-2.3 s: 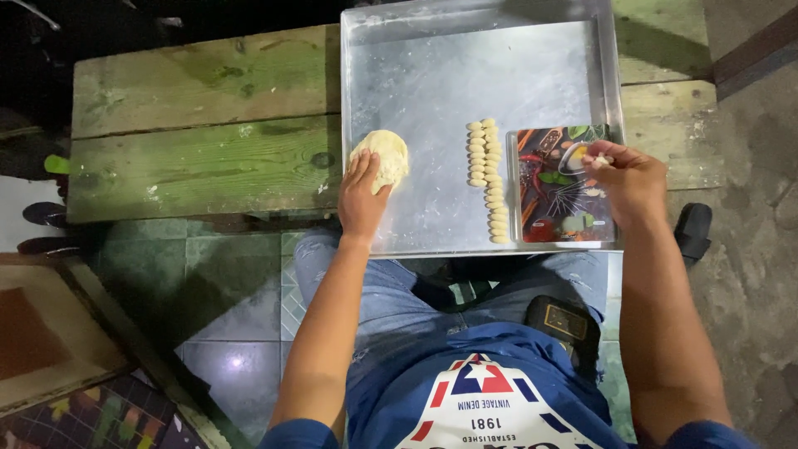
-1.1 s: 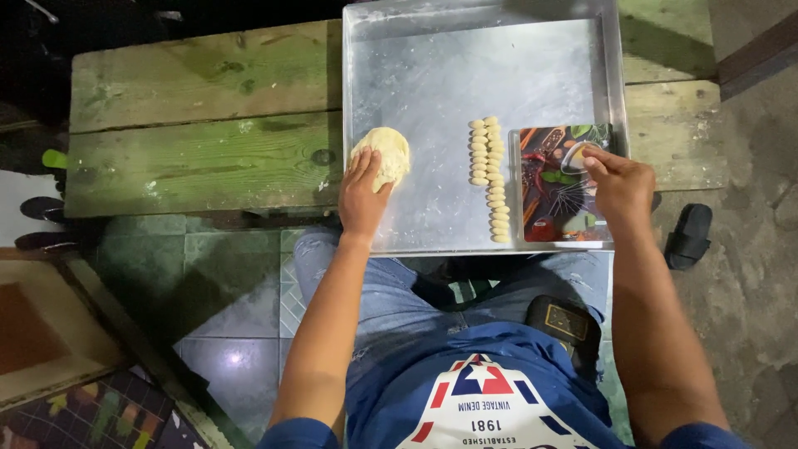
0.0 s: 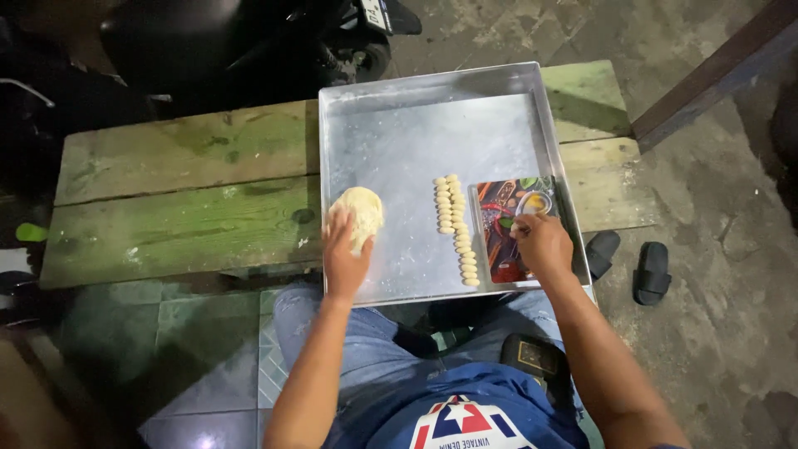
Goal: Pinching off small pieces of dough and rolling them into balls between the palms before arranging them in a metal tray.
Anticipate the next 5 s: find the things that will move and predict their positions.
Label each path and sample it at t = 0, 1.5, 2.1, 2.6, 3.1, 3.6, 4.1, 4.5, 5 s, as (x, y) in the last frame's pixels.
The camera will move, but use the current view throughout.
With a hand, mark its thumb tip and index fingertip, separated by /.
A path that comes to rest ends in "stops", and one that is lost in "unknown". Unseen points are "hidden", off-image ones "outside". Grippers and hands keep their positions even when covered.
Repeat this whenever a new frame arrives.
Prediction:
small dough piece: (515, 229) (443, 265) stops
left hand: (374, 238)/(353, 210) (445, 264)/(445, 254) (447, 269)/(447, 261) stops
right hand: (515, 234)/(517, 222) (434, 265)/(433, 269) (431, 270)/(433, 260) (434, 259)/(428, 269) (442, 264)/(437, 275) (443, 261)/(439, 274) (442, 264)/(440, 274) (439, 264)/(431, 269) (435, 264)/(433, 269)

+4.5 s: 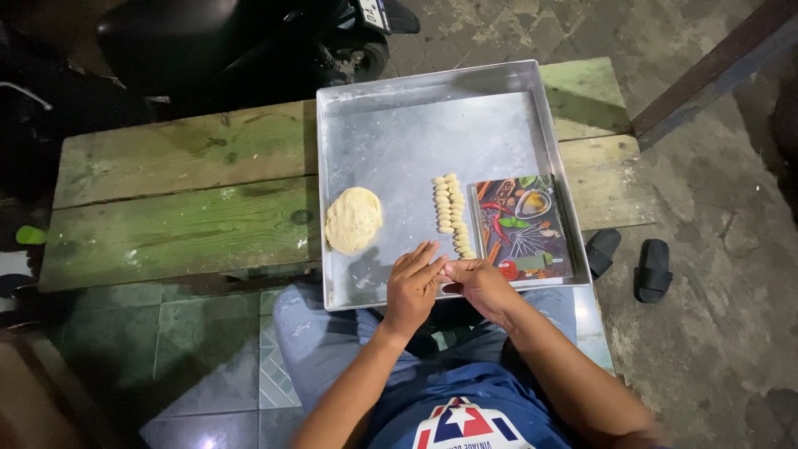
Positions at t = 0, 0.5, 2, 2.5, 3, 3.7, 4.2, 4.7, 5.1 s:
left hand: (451, 272)/(446, 255) (450, 272)/(445, 256) (409, 242)/(429, 224) (422, 239)/(438, 225) (385, 305)/(431, 209) (380, 221)/(441, 212) (398, 253)/(448, 220) (391, 228)/(461, 218) (362, 220)/(431, 207)
right hand: (441, 265)/(433, 270) (437, 265)/(435, 269) (426, 280)/(420, 268) (432, 274)/(422, 265) (384, 300)/(374, 243) (405, 295)/(405, 233) (406, 291)/(410, 222) (410, 285)/(417, 206) (403, 313)/(400, 236)

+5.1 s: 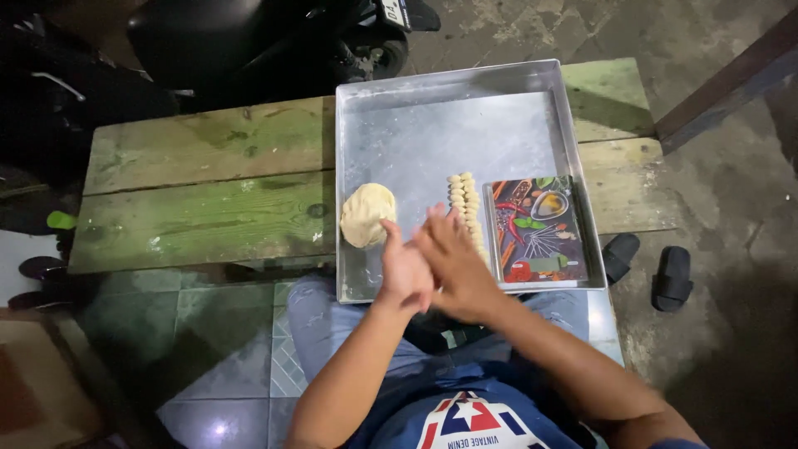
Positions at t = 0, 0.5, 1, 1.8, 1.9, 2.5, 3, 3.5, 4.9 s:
left hand: (377, 214)/(445, 204) (389, 211)/(457, 204) (397, 223)/(469, 216) (369, 211)/(444, 191) (394, 215)/(467, 208) (408, 220)/(475, 210) (420, 217)/(477, 207) (401, 216)/(471, 200) (379, 217)/(453, 196)
right hand: (414, 307)/(413, 231) (414, 291)/(418, 218) (413, 293)/(425, 207) (412, 337)/(412, 240) (416, 287)/(431, 206) (415, 315)/(415, 214) (401, 340)/(400, 233) (404, 363)/(398, 248) (412, 346)/(404, 246)

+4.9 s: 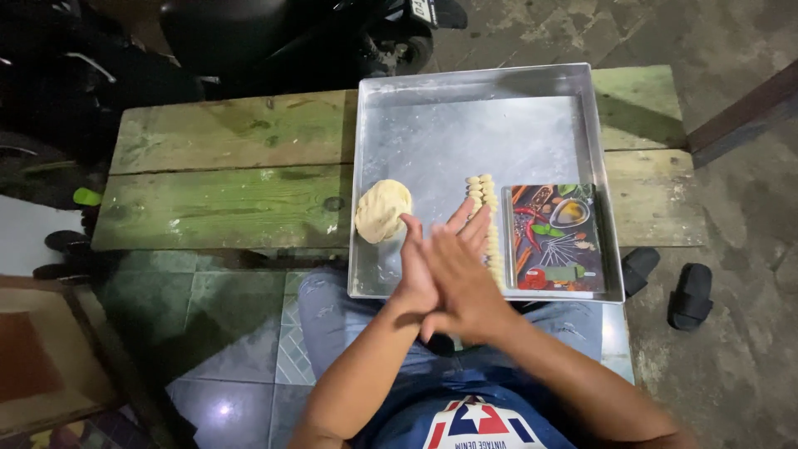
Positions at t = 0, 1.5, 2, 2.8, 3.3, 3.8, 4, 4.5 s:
left hand: (397, 214)/(473, 198) (430, 219)/(502, 220) (429, 217)/(495, 214) (405, 213)/(484, 206) (415, 217)/(495, 209) (435, 228)/(506, 226) (422, 218)/(487, 195) (418, 235)/(434, 163)
right hand: (422, 346)/(420, 245) (430, 292)/(450, 193) (431, 302)/(441, 200) (435, 298)/(446, 210) (437, 287)/(458, 190) (441, 290)/(460, 186) (410, 366)/(408, 245) (493, 290)/(467, 205)

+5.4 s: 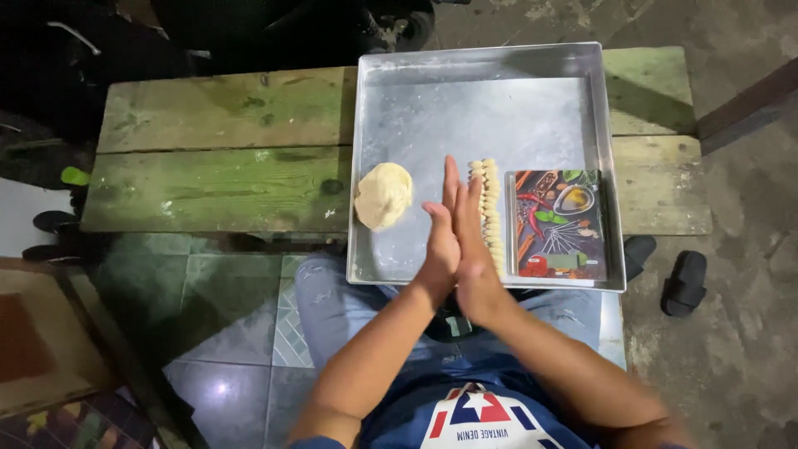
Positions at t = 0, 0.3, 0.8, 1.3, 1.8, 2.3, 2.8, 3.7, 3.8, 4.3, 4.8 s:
small dough piece: hidden (454, 235) (451, 238) hidden hidden hidden (476, 222) stops
left hand: (425, 205)/(448, 163) (426, 200)/(473, 187) (443, 201)/(463, 181) (419, 206)/(472, 193) (373, 202)/(405, 187) (366, 195)/(360, 182) (384, 220)/(373, 180) (373, 216)/(376, 183) stops
right hand: (472, 271)/(463, 183) (540, 218)/(500, 145) (452, 252)/(450, 233) (458, 246)/(453, 233) (485, 230)/(482, 227) (475, 223)/(479, 221) (402, 215)/(396, 205) (396, 215)/(397, 210) (395, 215)/(397, 209) (398, 211)/(394, 201) (394, 215)/(396, 210)

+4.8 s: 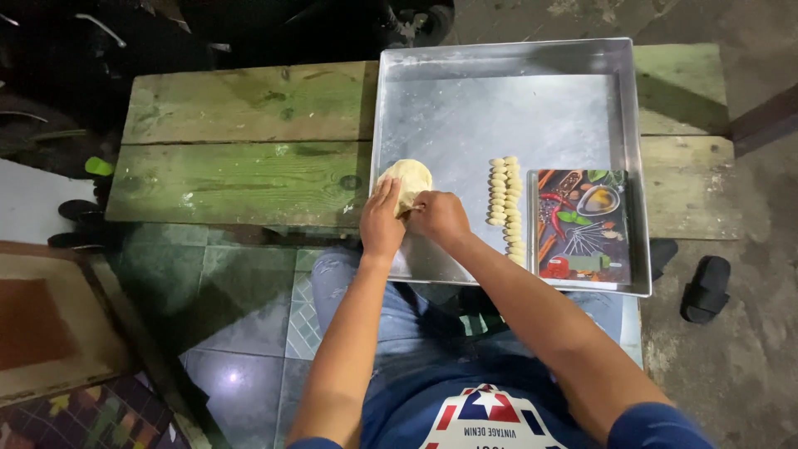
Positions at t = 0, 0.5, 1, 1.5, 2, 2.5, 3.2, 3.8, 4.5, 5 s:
small dough piece: hidden (455, 201) (461, 215) (457, 213) (461, 221) (465, 226) (473, 259) (579, 196) (573, 228) (573, 229)
left hand: (396, 212)/(396, 178) (409, 213)/(396, 179) (448, 214)/(444, 198) (457, 213)/(451, 212) (460, 218)/(455, 224) (456, 216)/(452, 229) (403, 189)/(384, 176) (406, 191)/(392, 189) (399, 191)/(397, 195) (396, 191)/(396, 190)
right hand: (414, 213)/(416, 208) (463, 197)/(454, 196) (462, 216)/(467, 205) (461, 224)/(460, 210) (455, 227)/(458, 213) (461, 229)/(462, 228) (468, 264)/(472, 248) (593, 212)/(584, 201) (578, 227)/(582, 212) (569, 235)/(573, 227)

